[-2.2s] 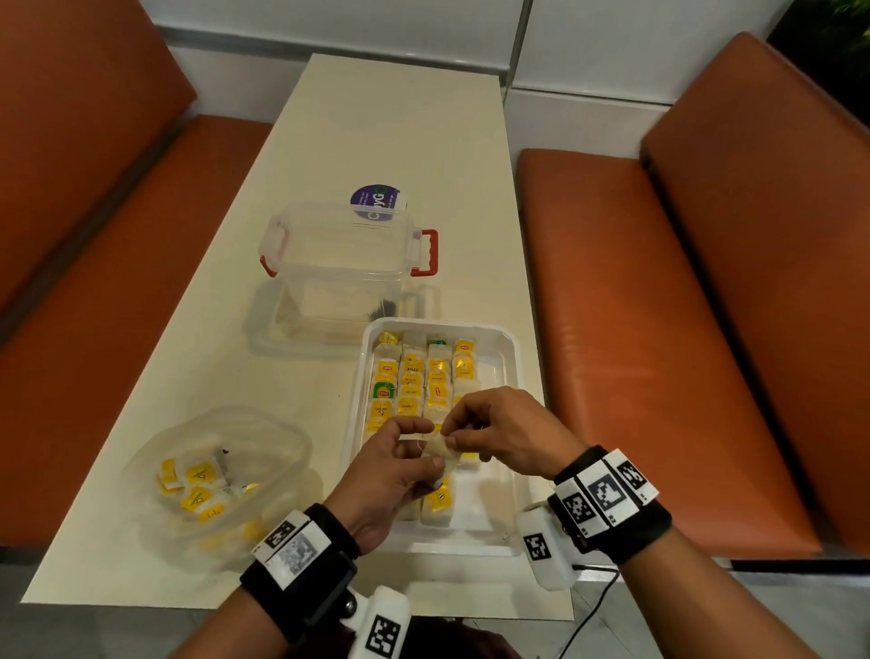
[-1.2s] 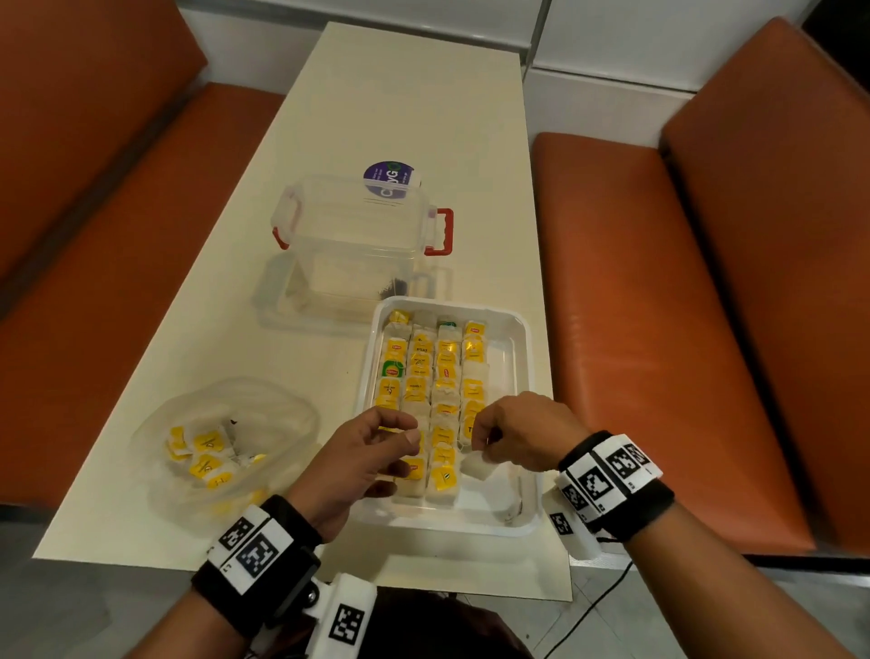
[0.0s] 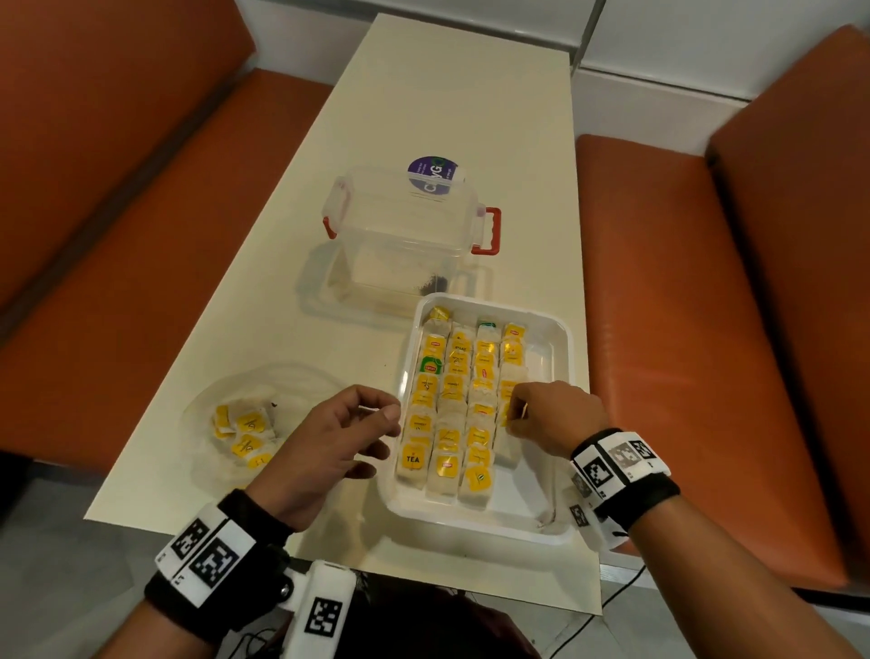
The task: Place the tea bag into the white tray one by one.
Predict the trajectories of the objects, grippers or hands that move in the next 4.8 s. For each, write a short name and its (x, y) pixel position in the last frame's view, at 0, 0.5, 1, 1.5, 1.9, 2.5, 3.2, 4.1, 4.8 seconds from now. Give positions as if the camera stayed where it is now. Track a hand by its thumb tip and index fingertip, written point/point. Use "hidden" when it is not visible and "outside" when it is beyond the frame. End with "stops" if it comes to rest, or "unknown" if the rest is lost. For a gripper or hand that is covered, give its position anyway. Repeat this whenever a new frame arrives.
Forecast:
tea bag with yellow tag: hidden hidden hidden (301, 449) (313, 452) (303, 413) (402, 422) (520, 413) (560, 411)
clear plastic bag: (258, 428) (258, 428) (272, 440) (261, 445) (274, 440) (294, 441) (277, 430) stops
left hand: (397, 409)/(400, 410) (271, 428)/(295, 419) (300, 468)/(316, 429) (300, 458)/(301, 438) (324, 458)/(330, 414) (311, 429)/(308, 412) (418, 438)/(419, 429) (503, 421)/(525, 386) (528, 419)/(518, 389)
right hand: (510, 419)/(516, 419) (379, 472)/(369, 432) (327, 465)/(323, 446) (330, 473)/(336, 471) (337, 457)/(343, 455) (356, 447)/(360, 446) (408, 420)/(420, 405) (531, 415)/(521, 416) (569, 415)/(570, 425)

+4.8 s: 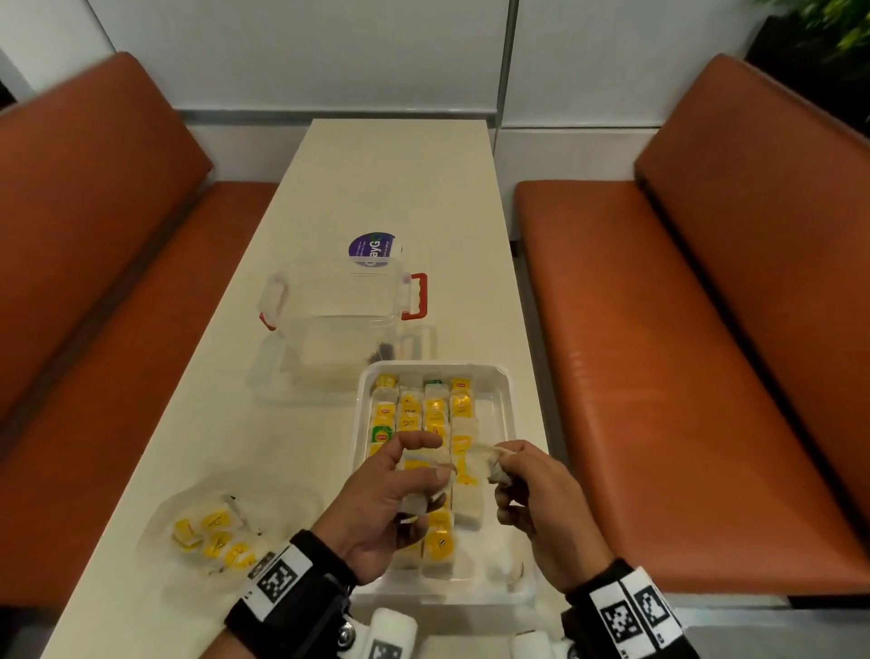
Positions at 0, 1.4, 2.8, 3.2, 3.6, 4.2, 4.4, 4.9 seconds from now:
tea bag with yellow tag: (487, 462) (470, 496) (465, 508) (464, 509) (465, 513) (458, 529) stops
tea bag with yellow tag: hidden hidden (371, 520) (376, 512) (383, 498) (403, 498) (408, 506) (428, 489)
left hand: (453, 478)/(441, 448) (471, 490)/(466, 502) (384, 529)/(396, 492) (391, 524)/(399, 480) (398, 497)/(404, 476) (423, 484)/(412, 488) (432, 492)/(421, 495) (452, 507)/(437, 502)
right hand: (498, 464)/(495, 476) (473, 482)/(472, 470) (486, 493)/(471, 498) (482, 492)/(471, 495) (473, 485)/(470, 487) (422, 461)/(421, 467) (427, 476)/(427, 475) (448, 471)/(445, 459)

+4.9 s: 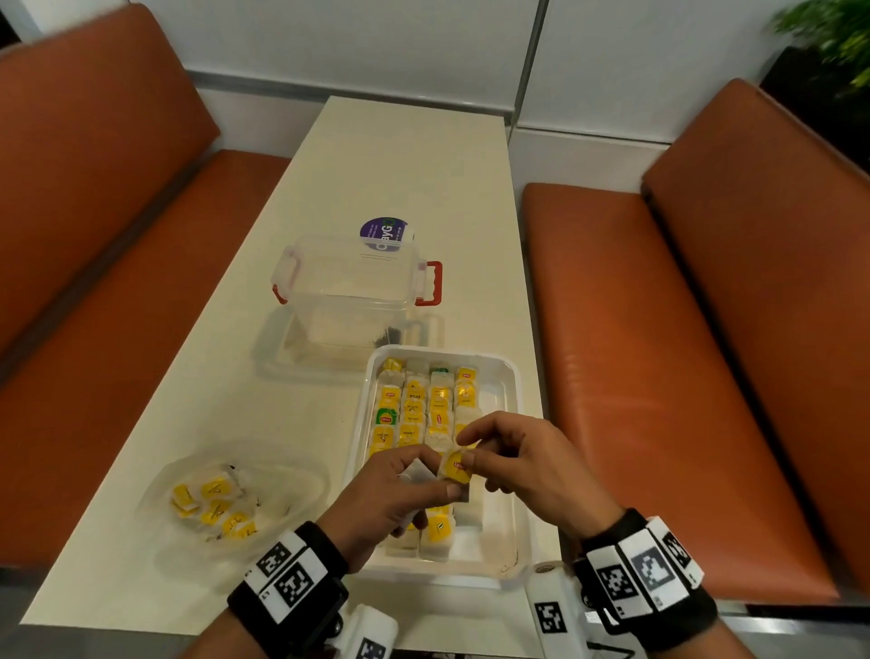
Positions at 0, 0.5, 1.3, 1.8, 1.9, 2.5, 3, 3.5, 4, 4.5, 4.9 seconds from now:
tea bag with yellow tag: (457, 467) (466, 474) (464, 494) (463, 530) (460, 529) (458, 519) (461, 521) (461, 521) (461, 521) (461, 521) hidden
tea bag with yellow tag: hidden hidden (392, 486) (390, 490) (387, 493) (394, 503) (401, 497) (416, 485) (426, 486) (444, 495) (471, 518)
left hand: (464, 490)/(449, 485) (469, 499)/(456, 494) (410, 476)/(421, 464) (394, 494)/(412, 464) (394, 495)/(408, 466) (405, 495)/(403, 471) (409, 488)/(411, 461) (434, 477)/(431, 467) (425, 464)/(447, 470) (454, 504)/(448, 506) (412, 489)/(417, 474)
right hand: (462, 455)/(459, 443) (466, 460)/(469, 459) (472, 485)/(481, 483) (477, 511)/(473, 511) (477, 505)/(470, 507) (474, 496)/(471, 494) (467, 487)/(467, 482) (430, 495)/(426, 480) (449, 473)/(443, 469) (454, 479)/(451, 475) (475, 503)/(479, 500)

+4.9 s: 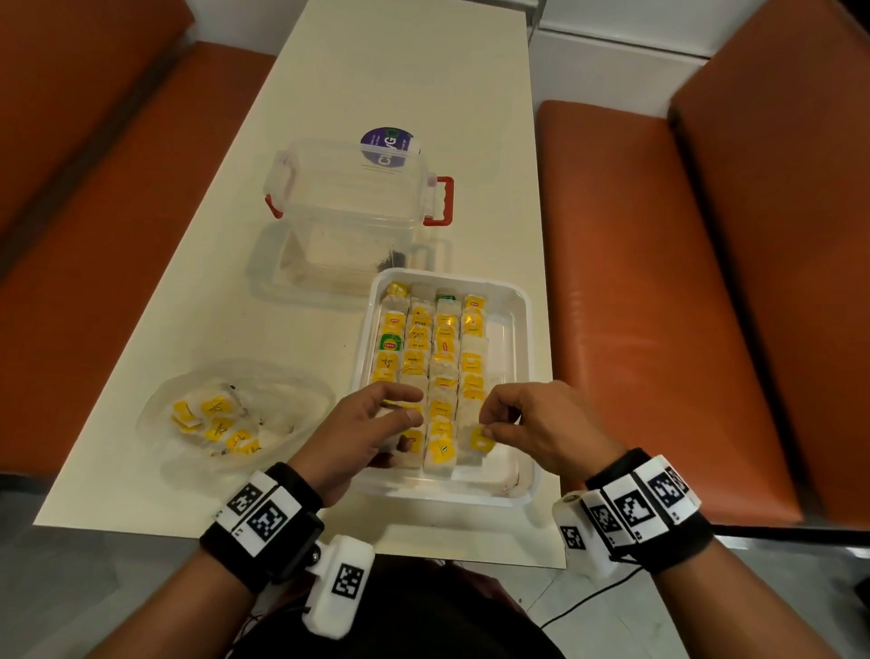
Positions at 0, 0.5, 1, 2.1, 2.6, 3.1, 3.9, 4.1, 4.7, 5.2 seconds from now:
tea bag with yellow tag: hidden (385, 424) (389, 423) (428, 417) (463, 388) (482, 361) (503, 318) (497, 316) (496, 309) (499, 303)
left hand: (419, 413)/(424, 399) (389, 437)/(407, 395) (397, 431)/(405, 389) (438, 420)/(436, 342) (462, 394)/(467, 383) (484, 380)/(483, 378) (424, 380)/(422, 378) (420, 389)/(418, 385) (420, 394)/(416, 394) (400, 401)/(403, 398)
right hand: (481, 428)/(487, 425) (477, 435)/(472, 432) (474, 423)/(473, 422) (418, 396)/(428, 403) (465, 379)/(466, 356) (491, 350)/(494, 345) (505, 299)/(500, 301) (504, 299)/(495, 301) (504, 293)/(505, 297) (510, 292)/(514, 281)

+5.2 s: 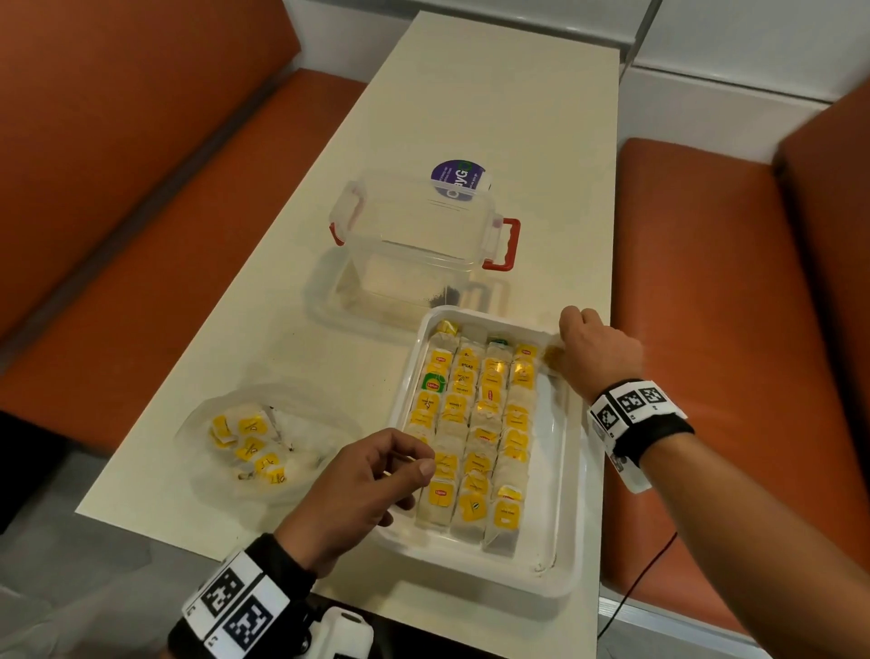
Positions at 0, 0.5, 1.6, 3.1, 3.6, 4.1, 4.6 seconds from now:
tea bag with yellow tag: hidden hidden hidden (273, 440) (257, 440) (269, 444) (249, 454)
clear plastic bag: (265, 443) (265, 443) (289, 447) (274, 449) (271, 448) (267, 446) (273, 439)
left hand: (429, 463)/(432, 459) (343, 413)/(350, 417) (293, 472)/(302, 460) (259, 440)/(271, 448) (254, 449)/(250, 447) (269, 452)/(253, 439) (249, 436)/(263, 417)
right hand: (567, 347)/(573, 337) (505, 355)/(527, 353) (313, 479)/(332, 479) (319, 486)/(341, 494) (316, 485)/(337, 492) (316, 489)/(336, 491) (297, 486)/(321, 467)

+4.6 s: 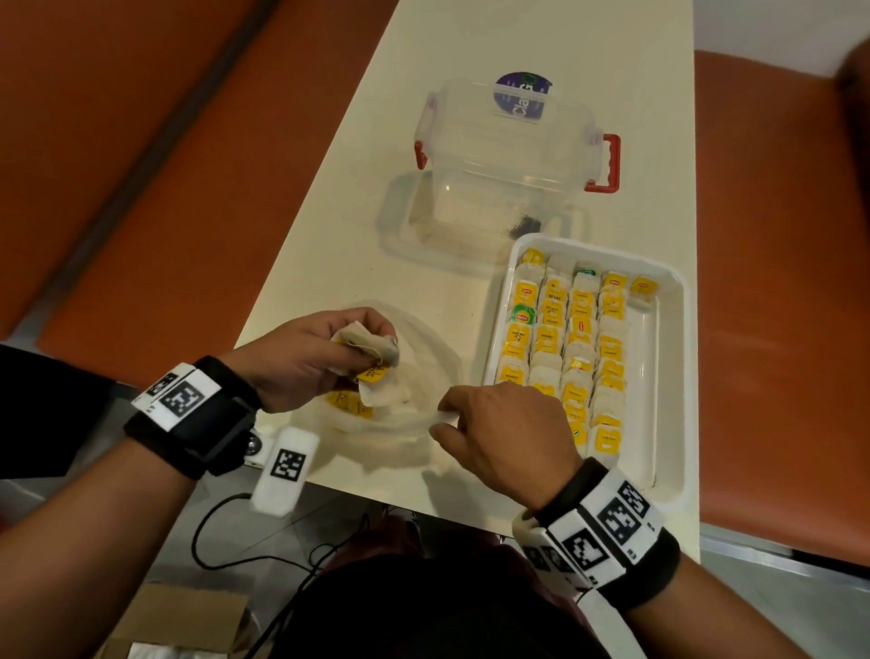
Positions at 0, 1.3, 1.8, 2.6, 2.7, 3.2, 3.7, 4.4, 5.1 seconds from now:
tea bag with yellow tag: (382, 386) (589, 348) (677, 340) (758, 317) (756, 309) (673, 326) (651, 324) (651, 307) (644, 298)
bunch of tea bags: (364, 344) (469, 331) (534, 322) (588, 317) (631, 341) (609, 310) (616, 313) (531, 322) (535, 328)
clear plastic bag: (381, 374) (339, 357) stops
left hand: (380, 368)/(390, 348) (481, 343)/(483, 323) (561, 325)/(556, 304) (640, 346)/(633, 293) (680, 376)/(693, 323) (649, 321)/(635, 327) (646, 333)/(627, 331) (536, 310)/(527, 301) (534, 315)/(526, 305)
right hand: (428, 416)/(439, 399) (594, 340)/(588, 349) (679, 327)/(673, 336) (772, 306)/(743, 306) (771, 298)/(736, 300) (672, 319)/(663, 318) (647, 325)/(645, 321) (655, 302)/(659, 297) (655, 283)/(650, 286)

